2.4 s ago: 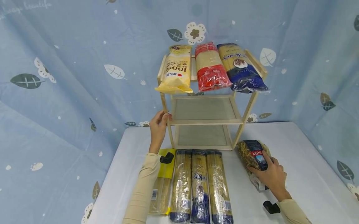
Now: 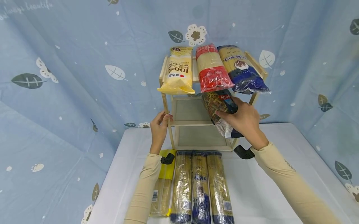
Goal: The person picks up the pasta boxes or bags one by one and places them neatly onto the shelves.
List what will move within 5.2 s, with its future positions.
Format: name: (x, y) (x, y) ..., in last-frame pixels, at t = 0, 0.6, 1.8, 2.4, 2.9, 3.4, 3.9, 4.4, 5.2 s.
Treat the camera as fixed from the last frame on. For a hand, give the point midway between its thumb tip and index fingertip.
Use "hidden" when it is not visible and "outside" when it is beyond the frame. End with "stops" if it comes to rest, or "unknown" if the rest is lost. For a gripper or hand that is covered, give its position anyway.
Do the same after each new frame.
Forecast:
dark Agnesi bag of short pasta: (223, 111) (219, 104) (221, 104) (224, 105) stops
right hand: (223, 104) (223, 95) (220, 100) (227, 115) (229, 132) (226, 150) (221, 177) (214, 196) (217, 197)

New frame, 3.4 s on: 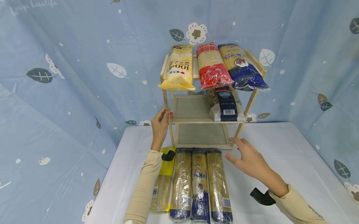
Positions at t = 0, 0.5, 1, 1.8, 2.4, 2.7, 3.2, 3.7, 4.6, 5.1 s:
clear spaghetti pack with blue ends: (219, 185) (219, 185) (217, 185) (218, 183) (218, 177) (219, 173) (216, 169) (211, 160) (196, 117) (191, 109)
right hand: (226, 147) (220, 174) (214, 192) (217, 194) (219, 189) (220, 184) (221, 182) (215, 173) (195, 122) (186, 110)

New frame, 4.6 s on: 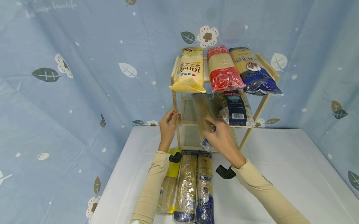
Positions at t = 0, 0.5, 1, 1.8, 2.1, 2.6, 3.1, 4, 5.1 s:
clear spaghetti pack with blue ends: (205, 119) (199, 111) stops
spaghetti pack with blue logo label: (205, 187) (205, 187) (205, 187) (205, 187) (205, 187) (206, 186) (208, 187) (214, 183) (232, 153)
left hand: (177, 112) (177, 112) (176, 111) (182, 147) (195, 169) (215, 195) (217, 198) (218, 190) (234, 157)
right hand: (204, 124) (195, 112) (193, 115) (257, 105) (268, 97) (261, 102) stops

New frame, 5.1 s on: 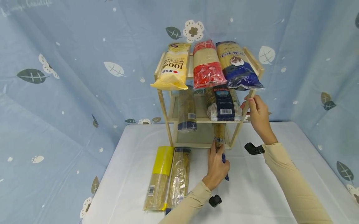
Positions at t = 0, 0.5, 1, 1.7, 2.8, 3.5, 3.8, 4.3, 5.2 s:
spaghetti pack with blue logo label: (221, 149) (221, 137) (222, 135) (222, 137) (221, 141) stops
left hand: (224, 153) (224, 141) (226, 141) (229, 145) (218, 160) (195, 169) (187, 174) (185, 189) (180, 185)

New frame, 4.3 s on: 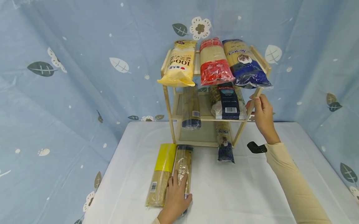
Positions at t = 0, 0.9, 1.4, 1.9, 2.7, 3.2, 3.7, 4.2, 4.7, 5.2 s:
clear spaghetti pack with blue ends: (181, 178) (180, 177) (186, 171) (188, 156) (194, 141) (202, 136) (208, 135) (208, 136) (209, 139) (209, 139)
left hand: (188, 186) (183, 182) (187, 175) (190, 163) (197, 146) (206, 138) (213, 137) (214, 139) (206, 137) (193, 143)

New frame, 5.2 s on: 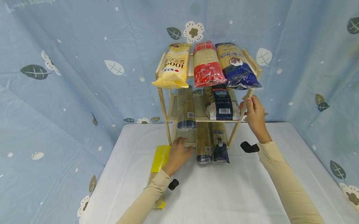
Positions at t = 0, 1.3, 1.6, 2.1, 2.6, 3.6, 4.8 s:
yellow and clear spaghetti pack: (158, 174) (159, 176) (160, 175) (159, 175) (163, 178) (178, 165) (183, 137)
left hand: (189, 144) (162, 175) (161, 178) (158, 180) (162, 183) (178, 170) (185, 138)

